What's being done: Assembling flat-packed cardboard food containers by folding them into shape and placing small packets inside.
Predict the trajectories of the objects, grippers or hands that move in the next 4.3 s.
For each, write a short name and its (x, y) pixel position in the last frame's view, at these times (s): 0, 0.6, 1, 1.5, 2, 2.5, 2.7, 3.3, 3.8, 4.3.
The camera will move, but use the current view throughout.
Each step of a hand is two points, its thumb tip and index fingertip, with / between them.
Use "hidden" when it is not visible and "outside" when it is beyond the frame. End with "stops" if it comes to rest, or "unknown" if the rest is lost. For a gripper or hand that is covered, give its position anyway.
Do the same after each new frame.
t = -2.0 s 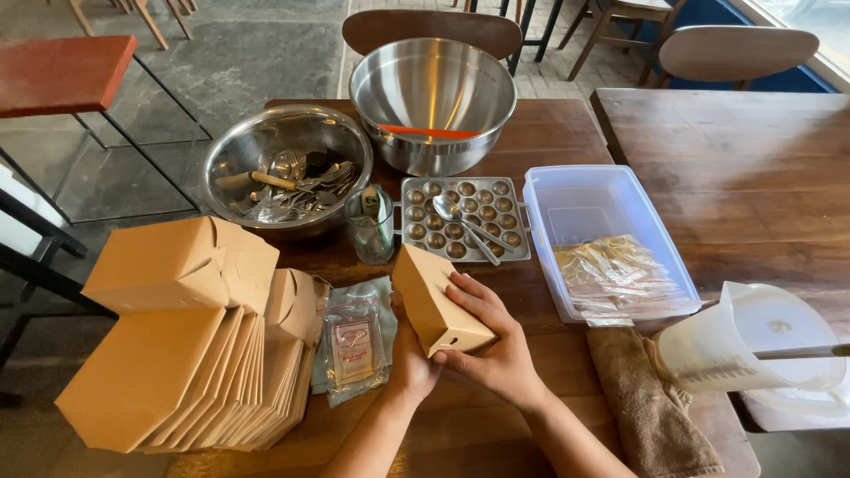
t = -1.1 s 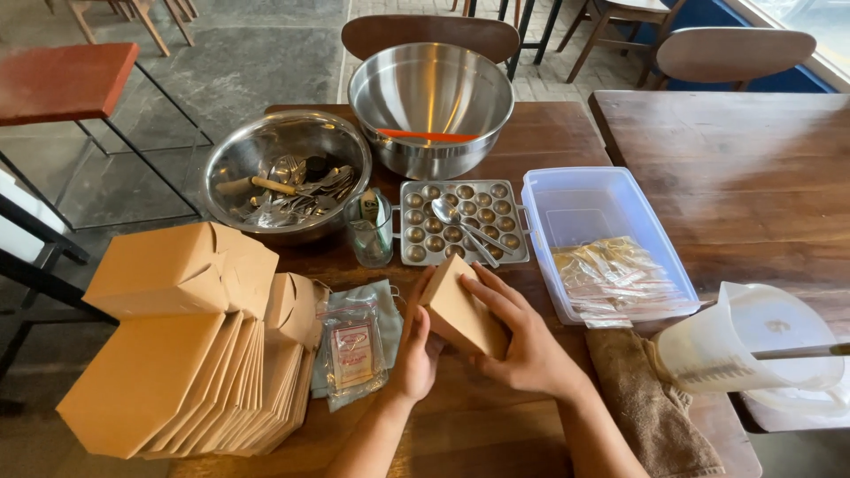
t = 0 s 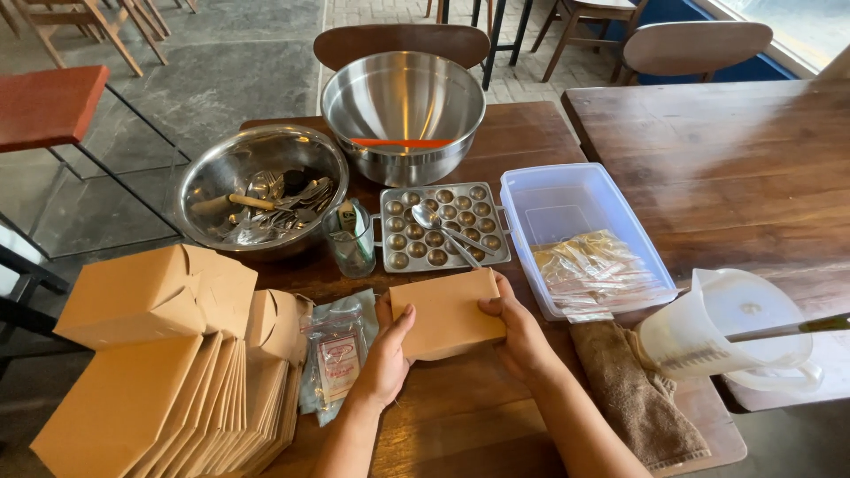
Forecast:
brown cardboard food box: (446, 313) (457, 287) (457, 301) (455, 294) (459, 287) stops
brown cardboard food box: (142, 340) (142, 340) (142, 340) (142, 340) (142, 340) (142, 340) (142, 340) (142, 340) (132, 346) (380, 324)
left hand: (408, 309)/(408, 290) (440, 329)/(418, 277) (436, 322)/(408, 288) (428, 311)/(409, 291) (431, 320)/(414, 286) (437, 327)/(407, 281) (420, 330)/(399, 293) outside/(49, 467) outside outside/(125, 465)
right hand: (486, 304)/(475, 278) (499, 285)/(494, 267) (485, 307)/(501, 291) (466, 319)/(494, 277) (478, 314)/(492, 271) (467, 313)/(503, 260) (475, 302)/(465, 296) outside (161, 432)/(104, 432) (475, 312)/(477, 278)

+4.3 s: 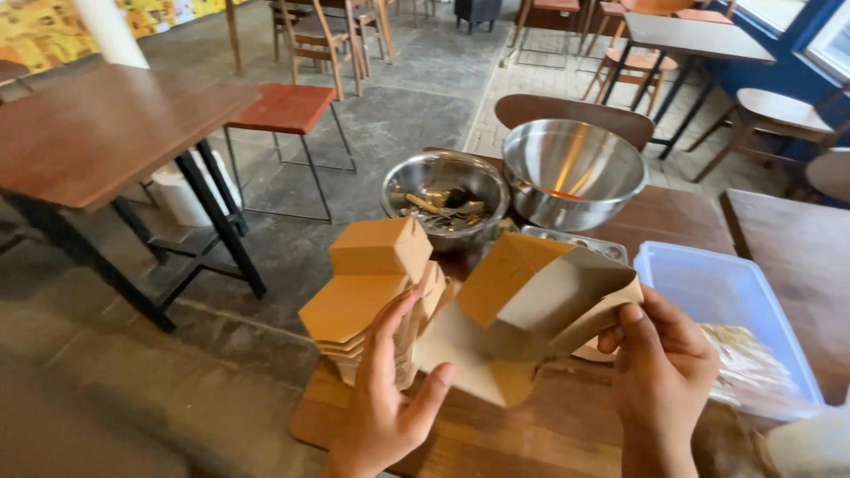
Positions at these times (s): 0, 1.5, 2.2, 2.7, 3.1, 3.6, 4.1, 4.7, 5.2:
brown cardboard food box: (525, 312) (594, 424) (588, 368) (588, 376) (575, 374) (583, 371) (587, 374) (572, 370) (567, 387)
left hand: (444, 367)/(415, 294) (559, 332)/(576, 346) (577, 330)/(579, 308) (551, 350)/(568, 343) (551, 367)/(562, 340) (588, 353)/(588, 353) (579, 353)/(576, 357) (572, 353)/(576, 349) (559, 339)/(571, 342)
right hand: (630, 310)/(639, 285) (637, 380)/(631, 351) (643, 357)/(645, 331) (676, 376)/(625, 357) (614, 367)/(597, 352) (629, 384)/(612, 371) (620, 380)/(611, 368) (585, 358)/(593, 369) (604, 371)/(593, 370)

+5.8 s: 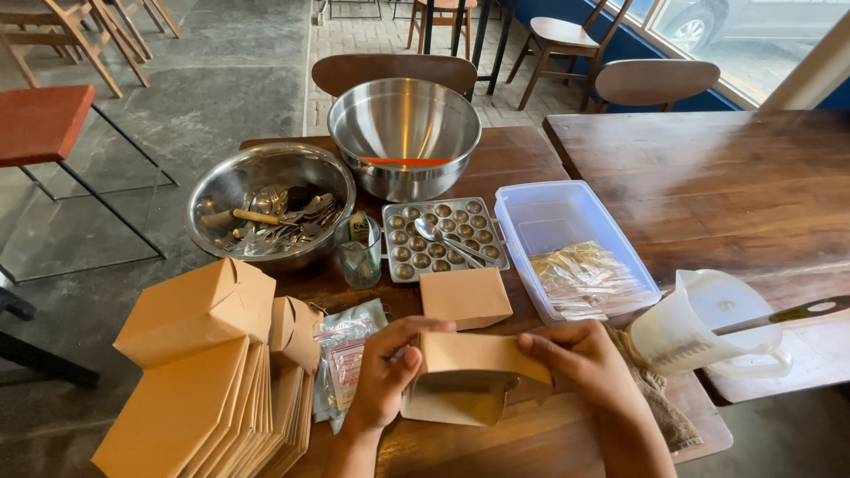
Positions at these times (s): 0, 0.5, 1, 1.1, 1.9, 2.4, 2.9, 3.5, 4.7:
brown cardboard food box: (471, 374) (462, 361) (468, 365) (471, 373) (477, 354) (464, 338) (459, 335) (455, 328) (462, 331)
small clear plastic packet: hidden hidden hidden hidden hidden hidden (578, 264) (530, 291) (487, 357)
left hand: (413, 354)/(451, 330) (398, 305)/(414, 287) (427, 319)/(435, 332) (432, 324)/(456, 310) (428, 318)/(444, 290) (416, 311)/(428, 315) (411, 310)/(427, 298) (406, 310)/(413, 282) (413, 322)/(424, 293)
right hand: (520, 338)/(512, 350) (516, 322)/(495, 302) (503, 311)/(503, 275) (494, 311)/(493, 277) (557, 278)/(546, 279) (566, 294)/(552, 270) (581, 263)/(577, 262) (551, 287)/(549, 284) (505, 366)/(507, 337)

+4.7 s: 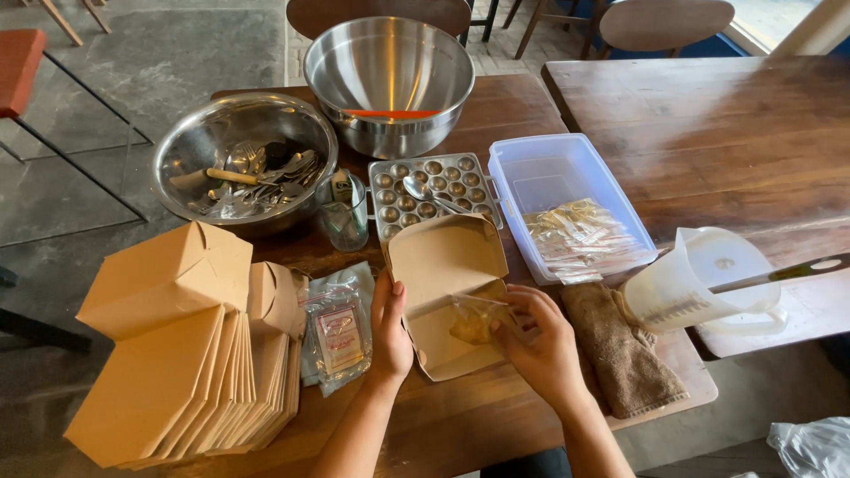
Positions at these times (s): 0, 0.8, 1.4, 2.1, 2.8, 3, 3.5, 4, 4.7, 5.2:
brown cardboard food box: (452, 295) (456, 300) (459, 305) (456, 301) (480, 305) (500, 288) (500, 289) (494, 295) (503, 304) (511, 298)
small clear plastic packet: (478, 320) (471, 324) (458, 333) (458, 326) (479, 337) (489, 320) (488, 323) (485, 327) (486, 340) (498, 330)
left hand: (400, 287)/(412, 256) (411, 292)/(413, 252) (411, 292)/(415, 258) (404, 290)/(413, 259) (438, 290)/(438, 256) (461, 335)/(442, 270) (432, 311)/(410, 338) (435, 317)/(415, 340) (465, 412)/(462, 267) (473, 339)/(466, 281)
right hand: (497, 329)/(499, 299) (504, 305)/(501, 301) (501, 309)/(513, 322) (503, 320)/(518, 338) (499, 284)/(503, 312) (533, 278)/(515, 291) (530, 278)/(514, 295) (524, 284)/(510, 300) (540, 283)/(527, 284) (559, 308)/(553, 280)

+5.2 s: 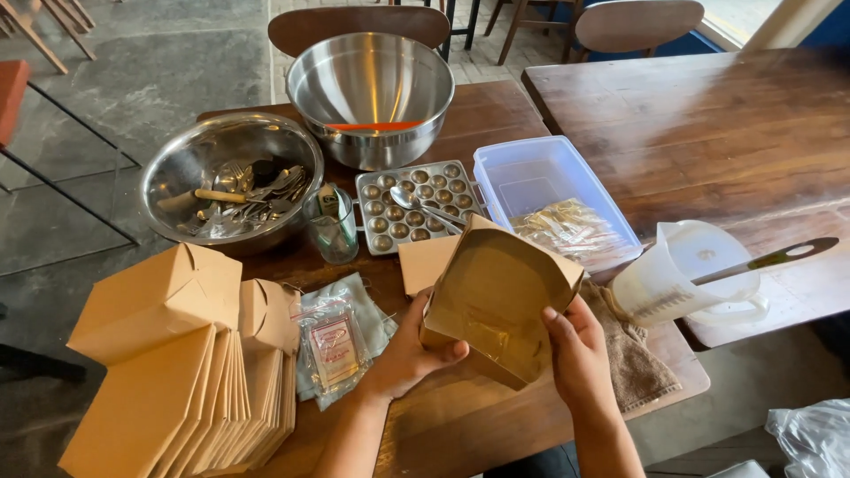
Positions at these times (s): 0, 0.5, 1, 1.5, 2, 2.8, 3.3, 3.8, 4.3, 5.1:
brown cardboard food box: (499, 303) (489, 302) (485, 315) (478, 318) (475, 316) (467, 308) (452, 319) (446, 313) (472, 297) (482, 281)
small clear plastic packet: (489, 335) (469, 332) (472, 343) hidden hidden hidden hidden hidden hidden hidden
left hand: (463, 345)/(455, 288) (419, 302)/(427, 277) (418, 303)/(437, 276) (421, 302)/(435, 279) (425, 305)/(433, 278) (434, 311)/(426, 281) (416, 306)/(420, 284) (399, 294)/(398, 273) (497, 363)/(443, 271) (480, 333)/(441, 273)
right hand: (547, 309)/(541, 283) (525, 335)/(572, 269) (524, 331)/(545, 276) (517, 339)/(529, 279) (511, 337)/(528, 279) (475, 286)/(479, 246) (460, 312)/(458, 281) (466, 353)/(477, 300) (493, 332)/(503, 277) (536, 314)/(523, 260)

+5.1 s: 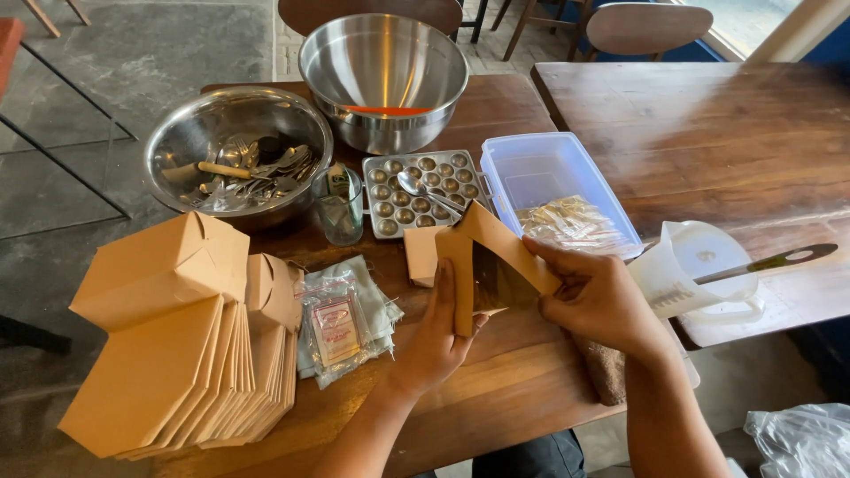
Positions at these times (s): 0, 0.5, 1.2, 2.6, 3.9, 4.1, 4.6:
brown cardboard food box: (489, 266) (468, 270) (480, 266) (483, 285) (476, 330) (475, 321) (451, 306)
left hand: (484, 318)/(449, 257) (481, 323)/(436, 257) (480, 312)/(462, 258) (504, 337)/(455, 279) (431, 289)/(466, 281) (426, 277)/(464, 282) (391, 261)/(439, 264)
right hand: (541, 300)/(531, 247) (485, 326)/(488, 280) (491, 323)/(497, 276) (504, 331)/(527, 282) (554, 309)/(516, 302) (553, 291)/(518, 286) (527, 315)/(518, 294)

